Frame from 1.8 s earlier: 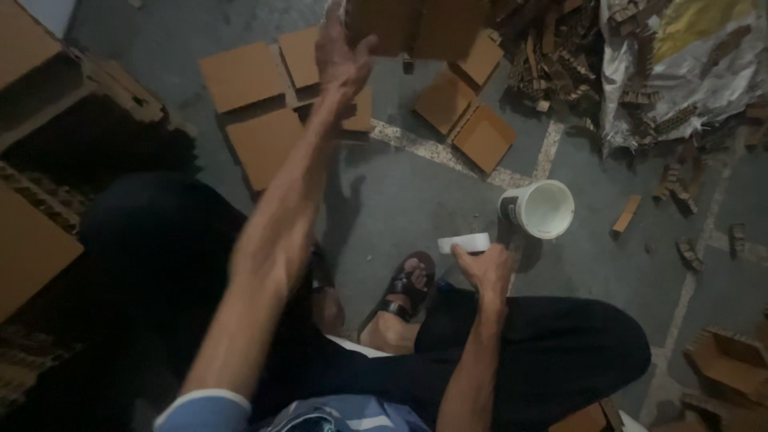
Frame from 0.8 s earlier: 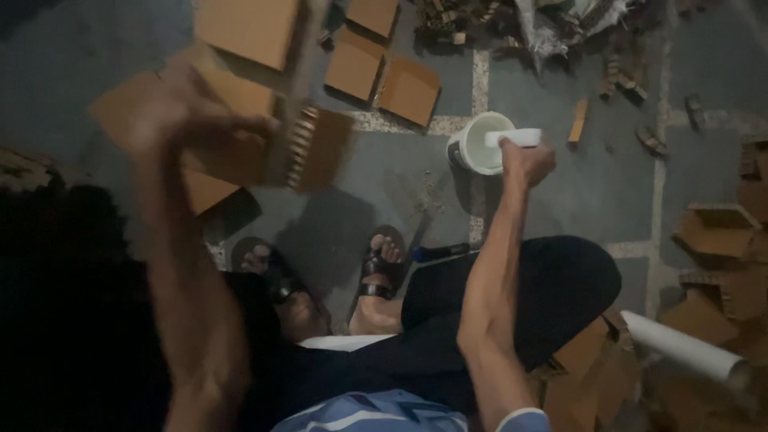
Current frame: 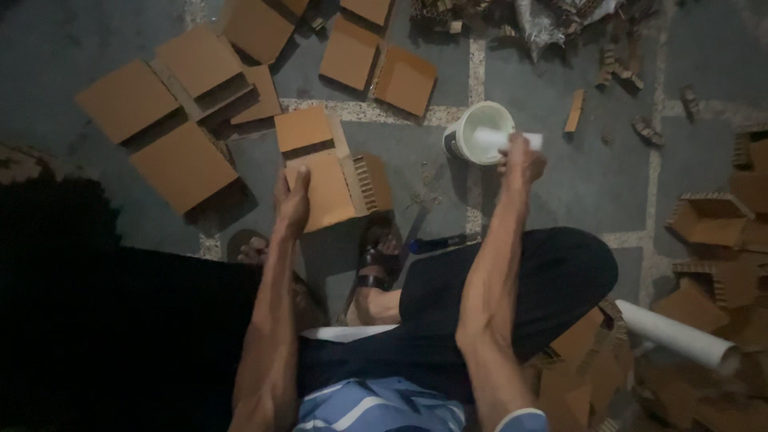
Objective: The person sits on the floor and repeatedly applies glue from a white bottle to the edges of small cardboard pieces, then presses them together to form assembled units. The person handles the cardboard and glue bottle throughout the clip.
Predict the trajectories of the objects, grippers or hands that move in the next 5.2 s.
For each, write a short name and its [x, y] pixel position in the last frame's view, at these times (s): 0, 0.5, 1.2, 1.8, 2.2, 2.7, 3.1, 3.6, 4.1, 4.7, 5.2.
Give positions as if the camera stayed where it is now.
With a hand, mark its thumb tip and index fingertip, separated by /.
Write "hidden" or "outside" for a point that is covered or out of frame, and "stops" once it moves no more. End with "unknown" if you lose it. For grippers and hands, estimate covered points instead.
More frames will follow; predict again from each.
white glue applicator: [506, 140] [400, 161] [407, 181] [407, 207] [402, 161] [392, 159] [421, 210] [405, 199] [413, 177] [525, 131] [498, 138]
three-panel honeycomb cardboard piece: [326, 170] [333, 159] [328, 144] [330, 147] [334, 150] [342, 154] [338, 147] [335, 149] [337, 148] [333, 175] [316, 187]
left hand: [305, 169]/[297, 157] [317, 162]/[318, 156] [311, 156]/[321, 154] [310, 159]/[323, 154] [313, 162]/[330, 158] [324, 167]/[338, 168] [318, 163]/[332, 162] [316, 166]/[330, 160] [317, 161]/[331, 158] [320, 183]/[316, 162] [278, 167]/[286, 159]
right hand: [513, 135]/[508, 142] [399, 162]/[411, 151] [403, 187]/[414, 180] [401, 213]/[410, 204] [397, 163]/[413, 153] [384, 162]/[395, 144] [412, 216]/[424, 200] [397, 208]/[407, 195] [402, 182]/[412, 170] [513, 130]/[532, 130] [487, 140]/[507, 143]

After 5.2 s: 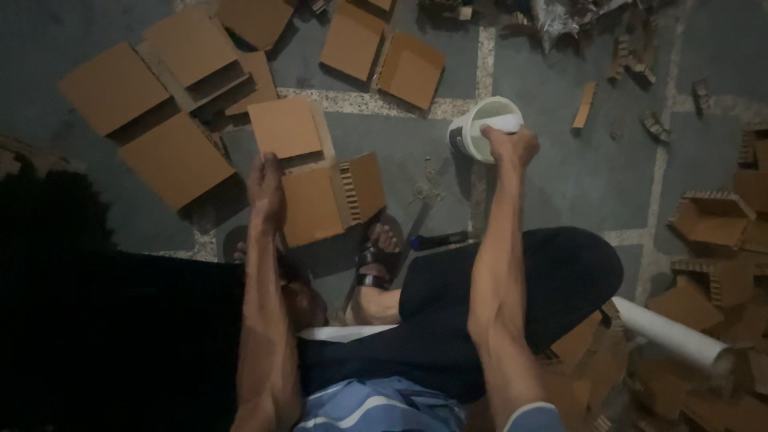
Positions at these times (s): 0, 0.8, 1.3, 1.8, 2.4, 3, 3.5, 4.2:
white glue applicator: [498, 125] [441, 148] [400, 177] [415, 122] [410, 196] [437, 114] [436, 156] [446, 112]
three-panel honeycomb cardboard piece: [312, 174] [342, 163] [344, 167] [355, 181] [352, 174] [354, 182] [351, 184] [356, 187]
left hand: [272, 153]/[280, 144] [322, 143]/[317, 130] [325, 147]/[329, 142] [340, 159]/[336, 138] [329, 153]/[327, 123] [333, 160]/[339, 138] [327, 158]/[342, 145] [333, 160]/[345, 142]
right hand: [487, 127]/[506, 130] [445, 152]/[451, 146] [389, 177]/[404, 172] [402, 123]/[420, 106] [400, 190]/[412, 175] [423, 111]/[442, 101] [429, 155]/[435, 157] [436, 117]/[442, 113]

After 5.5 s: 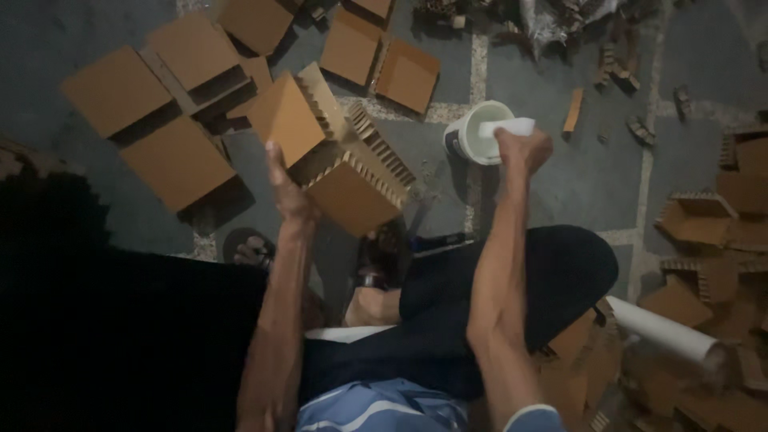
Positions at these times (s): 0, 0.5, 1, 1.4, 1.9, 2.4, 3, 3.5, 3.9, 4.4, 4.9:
white glue applicator: [506, 128] [527, 123] [495, 144] [417, 125] [413, 176] [413, 142] [408, 167] [522, 118] [508, 125] [460, 158] [349, 184]
three-panel honeycomb cardboard piece: [332, 154] [342, 150] [372, 126] [358, 133] [365, 139] [356, 133] [356, 133] [341, 151] [334, 165] [338, 152] [338, 147]
left hand: [272, 144]/[295, 127] [285, 157]/[300, 142] [342, 160]/[354, 146] [349, 167]/[363, 153] [349, 166]/[361, 160] [339, 169]/[351, 157] [334, 164]/[347, 150] [312, 193]/[322, 189] [303, 207]/[276, 213] [319, 197]/[301, 204] [322, 194]/[301, 203]
right hand: [503, 129]/[522, 132] [519, 122]/[530, 128] [496, 146]/[499, 145] [407, 124]/[424, 113] [403, 180]/[412, 170] [402, 150]/[417, 139] [395, 170]/[408, 155] [515, 115]/[527, 119] [503, 127]/[520, 132] [461, 162]/[465, 163] [342, 186]/[353, 173]

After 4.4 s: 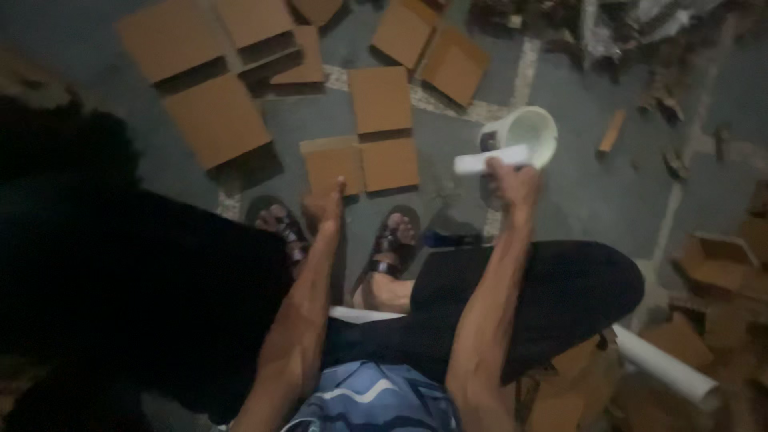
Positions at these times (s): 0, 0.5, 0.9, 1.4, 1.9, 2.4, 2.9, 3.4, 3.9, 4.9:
white glue applicator: [492, 160] [378, 171] [381, 188] [378, 151] [381, 171] [396, 143] [375, 135] [367, 79] [374, 140] [380, 127]
three-panel honeycomb cardboard piece: [368, 138] [369, 134] [367, 133] [368, 130] [366, 131] [367, 148] [364, 153] [359, 152] [365, 153] [355, 145]
left hand: [344, 180]/[324, 185] [346, 178]/[324, 184] [345, 174]/[323, 181] [347, 175]/[324, 181] [347, 176]/[325, 181] [345, 188]/[329, 193] [348, 191]/[327, 193] [348, 186]/[325, 189] [346, 190]/[333, 194] [318, 121]/[315, 94]
right hand: [493, 164]/[495, 165] [371, 172]/[383, 160] [375, 188]/[383, 178] [371, 150]/[382, 142] [374, 174]/[383, 166] [382, 145]/[395, 144] [367, 133]/[381, 130] [354, 77]/[368, 70] [366, 143]/[377, 133] [367, 129]/[386, 128]

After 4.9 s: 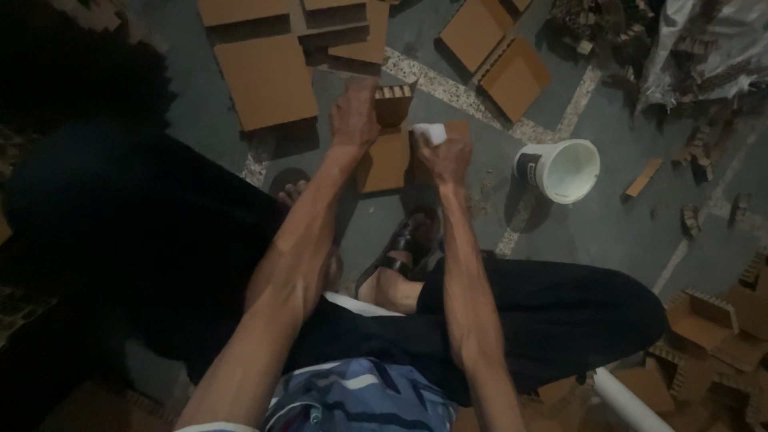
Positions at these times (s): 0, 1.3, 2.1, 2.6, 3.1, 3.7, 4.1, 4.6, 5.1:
white glue applicator: [428, 133] [432, 122] [438, 153] [434, 183] [447, 187] [460, 189] [451, 193] [582, 208] [564, 170]
three-panel honeycomb cardboard piece: [398, 144] [405, 144] [411, 148] [413, 140] [414, 146] outside outside outside outside
three-panel honeycomb cardboard piece: [276, 31] [276, 31] [276, 31] [276, 31] [276, 31] [276, 31] [276, 31] [290, 28] [324, 30]
left hand: [368, 110]/[373, 81] [369, 105]/[374, 83] [369, 106]/[373, 85] [367, 104]/[371, 80] [367, 104]/[370, 80] outside outside outside outside
right hand: [415, 132]/[434, 135] [419, 120]/[431, 119] [429, 155]/[438, 155] [427, 183]/[434, 178] [438, 189]/[452, 192] [448, 187]/[467, 188] [439, 191]/[456, 188] [568, 199]/[586, 209] [558, 171]/[568, 173]

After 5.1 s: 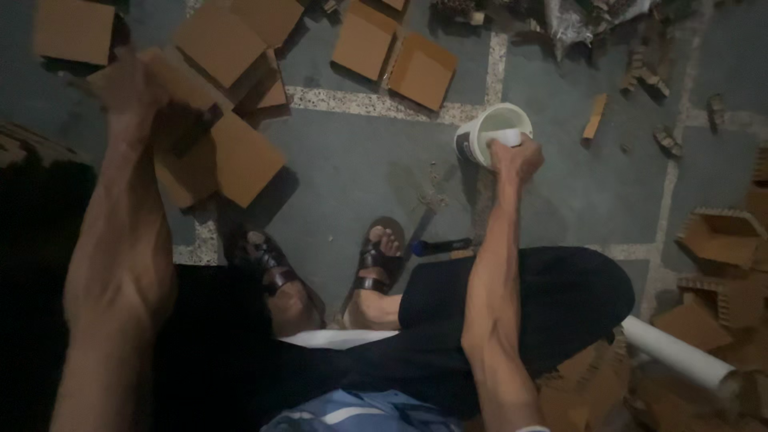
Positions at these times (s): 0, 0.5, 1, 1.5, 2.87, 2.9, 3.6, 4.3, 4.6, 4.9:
white glue applicator: [500, 139] [502, 160] [405, 156] [410, 179] [424, 130] [423, 127] [505, 128] [507, 162] [463, 165] [418, 172]
three-panel honeycomb cardboard piece: [204, 106] [305, 87] [330, 141] [319, 140] [343, 149] [341, 149] [303, 165] [329, 169] [340, 170] [344, 181]
left hand: [158, 70]/[136, 72] [292, 93]/[255, 58] [327, 154]/[296, 106] [316, 149]/[308, 116] [335, 156]/[333, 124] [335, 156]/[332, 124] [298, 159]/[304, 151] [306, 140]/[308, 137] [320, 139]/[320, 128] [333, 144]/[334, 128]
right hand: [494, 142]/[507, 141] [507, 151]/[509, 166] [396, 164]/[417, 159] [407, 181]/[416, 175] [417, 145]/[449, 143] [417, 135]/[457, 135] [503, 128]/[517, 125] [515, 155]/[512, 161] [468, 169]/[469, 161] [405, 173]/[422, 161]

